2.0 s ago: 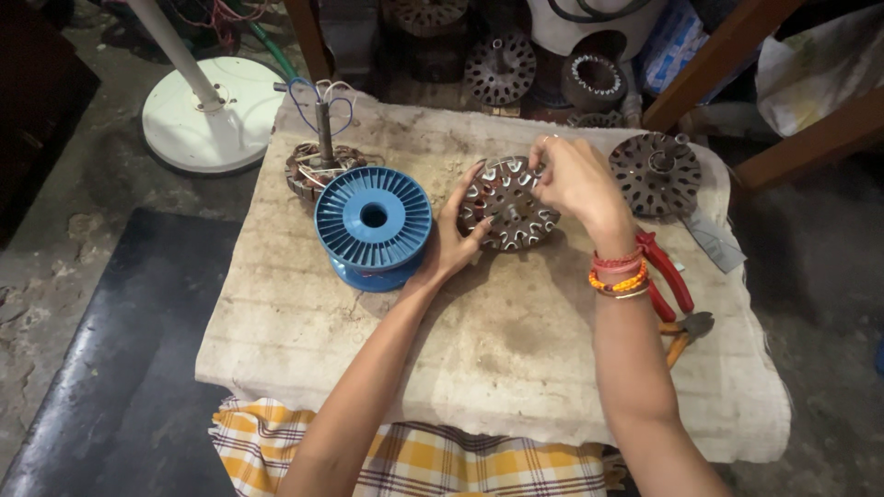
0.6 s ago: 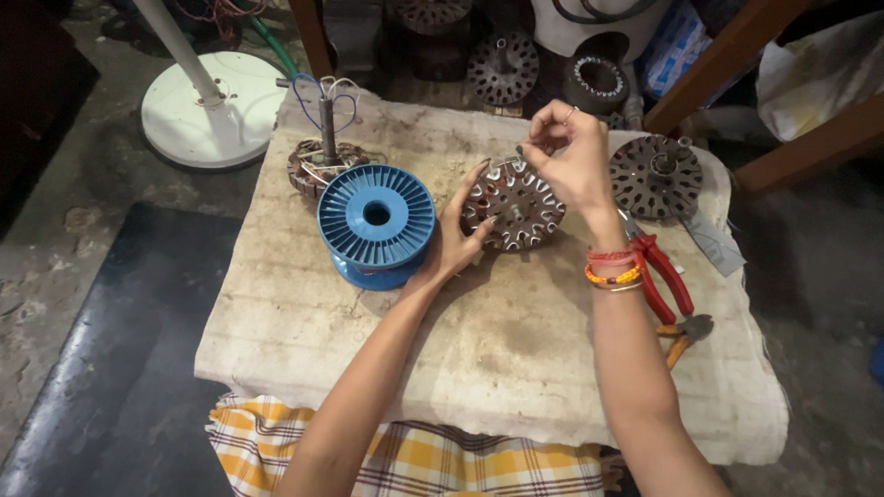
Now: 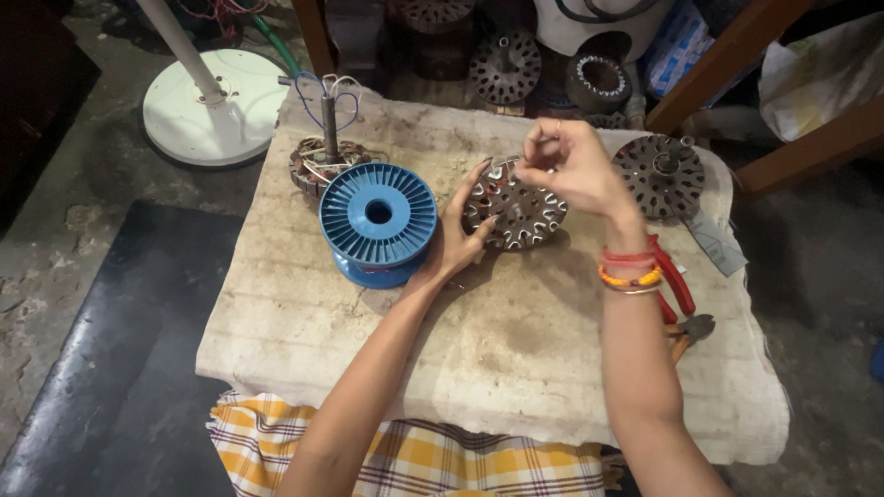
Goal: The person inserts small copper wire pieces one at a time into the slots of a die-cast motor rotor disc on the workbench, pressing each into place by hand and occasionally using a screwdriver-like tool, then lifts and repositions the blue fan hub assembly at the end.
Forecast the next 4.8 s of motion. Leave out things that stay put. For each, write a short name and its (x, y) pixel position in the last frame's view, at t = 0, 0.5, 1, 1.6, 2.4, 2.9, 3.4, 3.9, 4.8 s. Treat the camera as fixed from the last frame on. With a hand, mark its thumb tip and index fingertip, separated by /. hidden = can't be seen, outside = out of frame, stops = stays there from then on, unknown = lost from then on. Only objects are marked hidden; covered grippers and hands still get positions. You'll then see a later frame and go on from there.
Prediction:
thin copper wire: (517, 168) (613, 201) (529, 187) (536, 145) (567, 165) (558, 170) (538, 153) (532, 147) (508, 135)
right hand: (517, 173)/(527, 164) (620, 208)/(616, 193) (535, 193)/(554, 164) (546, 135)/(540, 134) (576, 167)/(581, 160) (555, 174)/(564, 133) (549, 160)/(534, 139) (540, 147)/(519, 128) (512, 134)/(513, 114)

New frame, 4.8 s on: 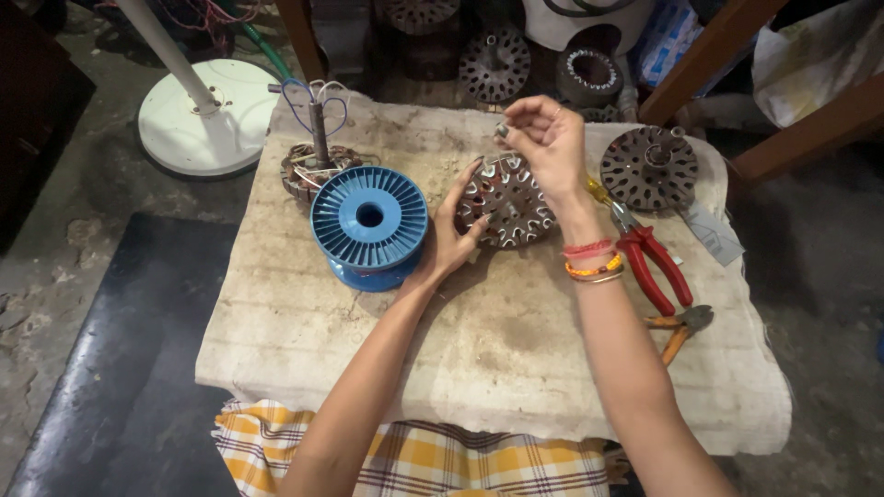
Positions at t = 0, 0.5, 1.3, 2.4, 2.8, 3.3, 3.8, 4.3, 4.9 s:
thin copper wire: (501, 133) (568, 128) (535, 178) (505, 151) (542, 174) (551, 176) (535, 155) (492, 148) (600, 172)
right hand: (505, 131)/(505, 111) (571, 123)/(573, 108) (544, 187)/(548, 145) (511, 146)/(508, 127) (547, 180)/(538, 152) (549, 182)/(548, 143) (538, 153)/(530, 129) (499, 146)/(491, 121) (612, 171)/(592, 137)

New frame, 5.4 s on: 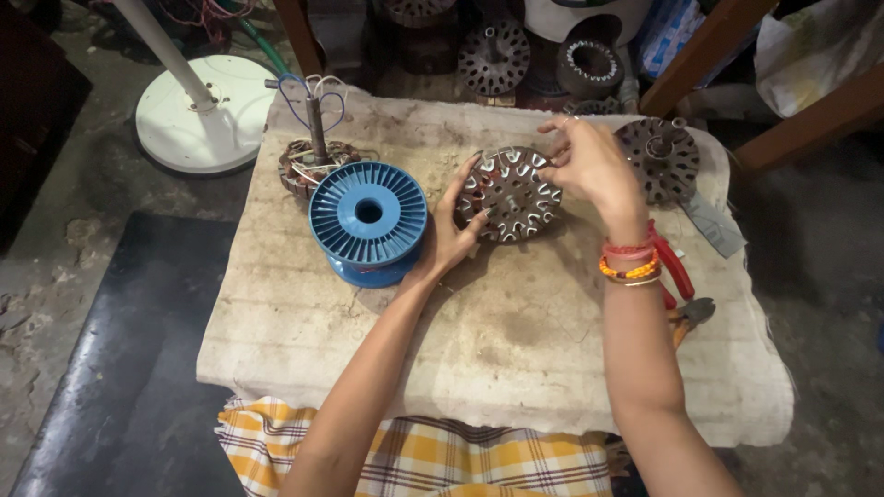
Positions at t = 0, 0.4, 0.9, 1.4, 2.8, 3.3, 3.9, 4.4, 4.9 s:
thin copper wire: (539, 171) (535, 154) (498, 136) (504, 139) (530, 145) (514, 132) (534, 164) (568, 174) (540, 146)
right hand: (543, 175)/(544, 130) (542, 156)/(531, 127) (505, 134)/(496, 103) (507, 139)/(504, 101) (535, 143)/(524, 116) (522, 128)/(503, 108) (539, 168)/(523, 139) (570, 179)/(568, 124) (540, 144)/(532, 106)

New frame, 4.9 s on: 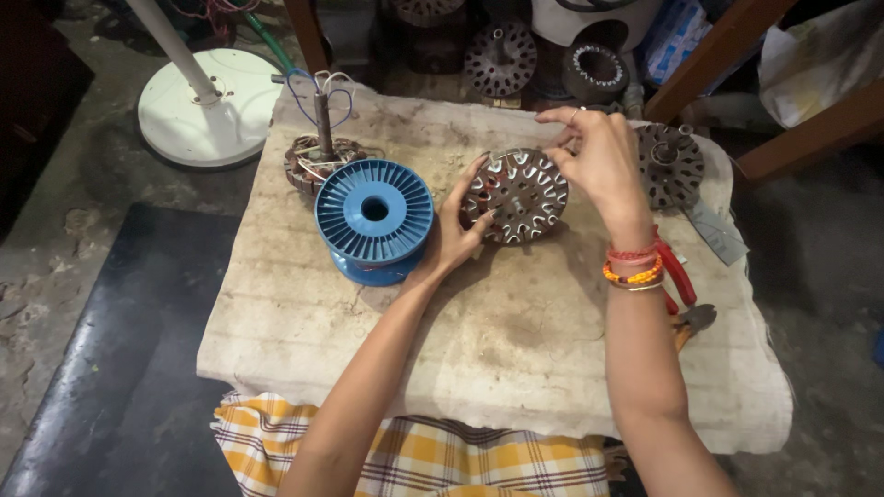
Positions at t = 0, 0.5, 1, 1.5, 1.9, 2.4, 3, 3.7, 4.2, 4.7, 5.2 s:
thin copper wire: (544, 149) (501, 138) (516, 146) (599, 172) (540, 180) (541, 158) (538, 138) (521, 156) (595, 185) (542, 172) (540, 146)
right hand: (544, 147)/(538, 109) (505, 140)/(499, 108) (519, 147)/(511, 112) (624, 152)/(595, 147) (538, 183)/(538, 113) (544, 156)/(536, 120) (541, 133)/(532, 106) (522, 156)/(513, 118) (602, 182)/(587, 152) (544, 176)/(539, 131) (540, 146)/(530, 121)

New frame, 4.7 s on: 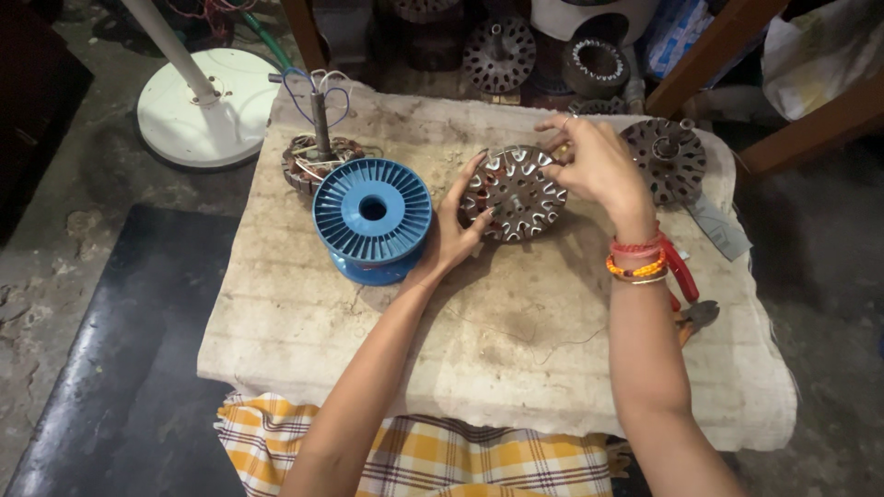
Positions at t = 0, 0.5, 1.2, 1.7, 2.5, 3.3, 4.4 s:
thin copper wire: (543, 168) (540, 142) (501, 141) (500, 149) (530, 195) (542, 160) (527, 129)
right hand: (545, 173)/(540, 127) (541, 142)/(530, 117) (507, 139)/(499, 116) (505, 149)/(497, 121) (537, 196)/(514, 169) (539, 166)/(540, 122) (534, 126)/(528, 103)

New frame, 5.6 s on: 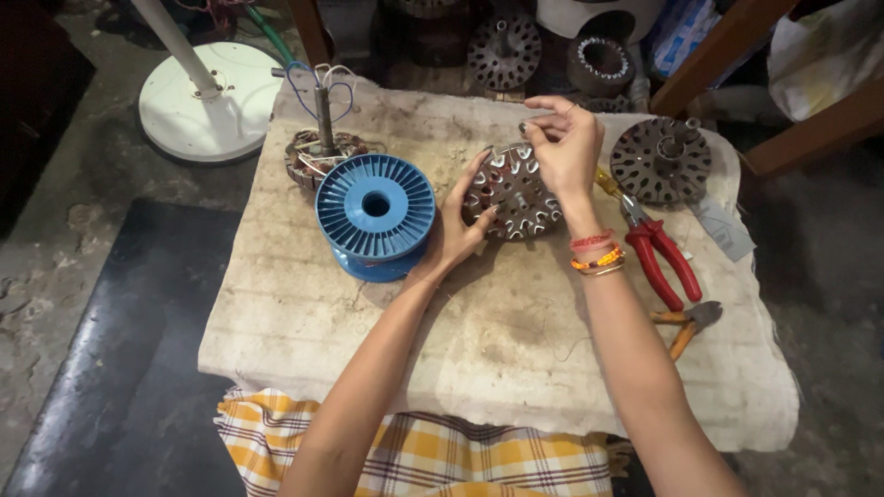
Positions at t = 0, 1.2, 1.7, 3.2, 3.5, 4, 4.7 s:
thin copper wire: (524, 127) (506, 124) (526, 124) (549, 152) (544, 141) (505, 126) (604, 156)
right hand: (529, 125)/(527, 101) (509, 122)/(502, 101) (529, 118)/(522, 99) (555, 156)/(543, 116) (547, 139)/(530, 105) (510, 124)/(503, 101) (604, 159)/(601, 125)

